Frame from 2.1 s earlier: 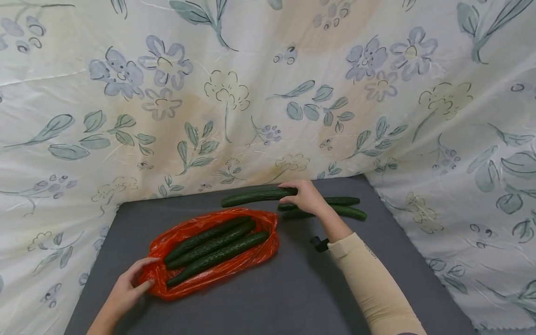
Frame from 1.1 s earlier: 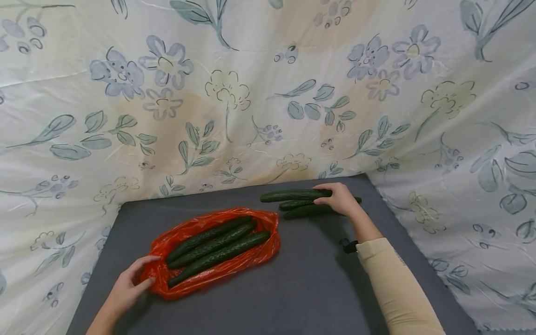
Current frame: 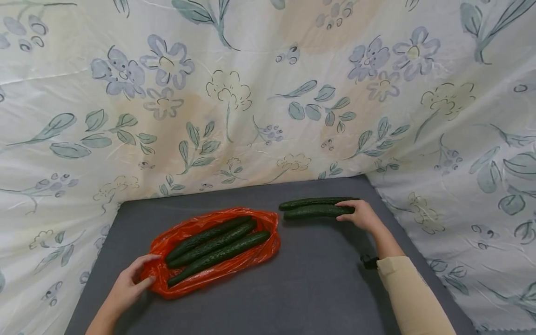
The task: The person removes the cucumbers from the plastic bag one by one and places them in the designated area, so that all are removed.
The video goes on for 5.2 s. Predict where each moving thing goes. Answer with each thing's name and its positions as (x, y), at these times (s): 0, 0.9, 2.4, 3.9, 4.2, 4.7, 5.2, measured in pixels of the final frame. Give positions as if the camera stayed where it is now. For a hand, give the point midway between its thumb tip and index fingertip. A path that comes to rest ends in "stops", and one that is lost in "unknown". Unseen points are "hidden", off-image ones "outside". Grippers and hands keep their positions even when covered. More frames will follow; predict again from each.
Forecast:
right hand: (339, 212) (337, 220) (335, 208) (299, 200) (291, 202) (275, 206) (258, 211)

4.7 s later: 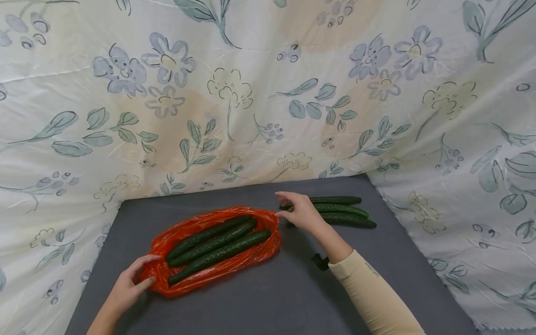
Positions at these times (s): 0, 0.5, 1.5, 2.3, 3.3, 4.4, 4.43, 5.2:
dark green cucumber: (220, 255) (220, 255) (220, 255) (218, 256) (219, 258) (216, 249) (216, 249) (212, 237)
right hand: (276, 205) (259, 210) (231, 237) (225, 249) (231, 255) (226, 246) (226, 246) (224, 235)

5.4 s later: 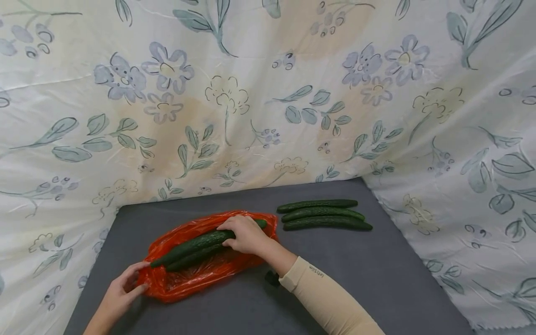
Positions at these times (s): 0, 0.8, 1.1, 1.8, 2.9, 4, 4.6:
dark green cucumber: (209, 239) (217, 224) (229, 218) (254, 214) (287, 211) (326, 221) (331, 228)
right hand: (220, 238) (234, 222) (246, 217) (270, 213) (302, 213) (341, 222) (342, 231)

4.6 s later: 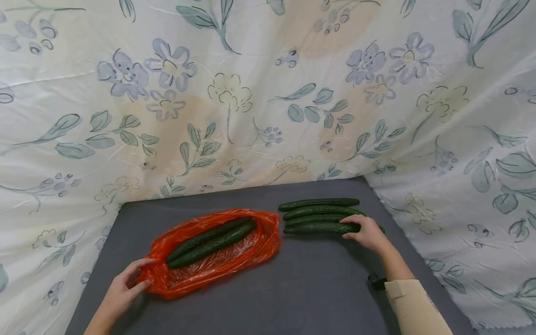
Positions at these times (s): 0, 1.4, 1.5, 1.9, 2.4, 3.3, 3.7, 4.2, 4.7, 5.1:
right hand: (344, 230) (338, 225) (336, 222) (323, 213) (303, 209) (264, 210) (250, 217) (232, 229) (227, 241) (227, 241)

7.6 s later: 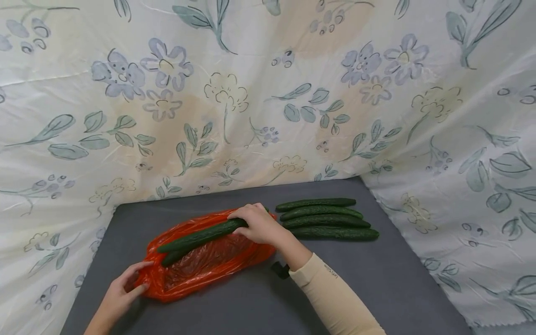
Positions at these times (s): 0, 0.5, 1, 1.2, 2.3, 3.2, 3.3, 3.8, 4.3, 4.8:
dark green cucumber: (211, 233) (230, 225) (248, 221) (258, 220) (297, 224) (325, 238) (328, 240) (332, 244) stops
right hand: (231, 228) (250, 221) (269, 219) (280, 219) (314, 224) (342, 240) (345, 242) (349, 246) stops

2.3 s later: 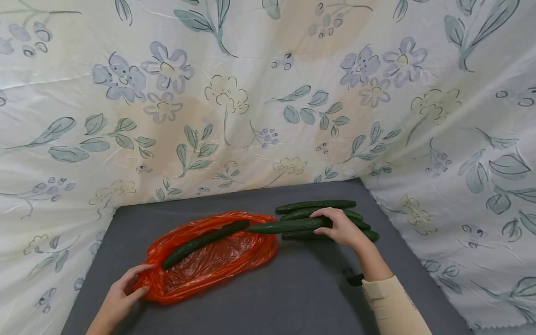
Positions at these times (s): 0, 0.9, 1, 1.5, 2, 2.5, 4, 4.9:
dark green cucumber: (297, 225) (325, 240) (328, 242) (332, 245) stops
right hand: (315, 226) (343, 241) (345, 244) (349, 248) (348, 247) (346, 249) (286, 222) (236, 232)

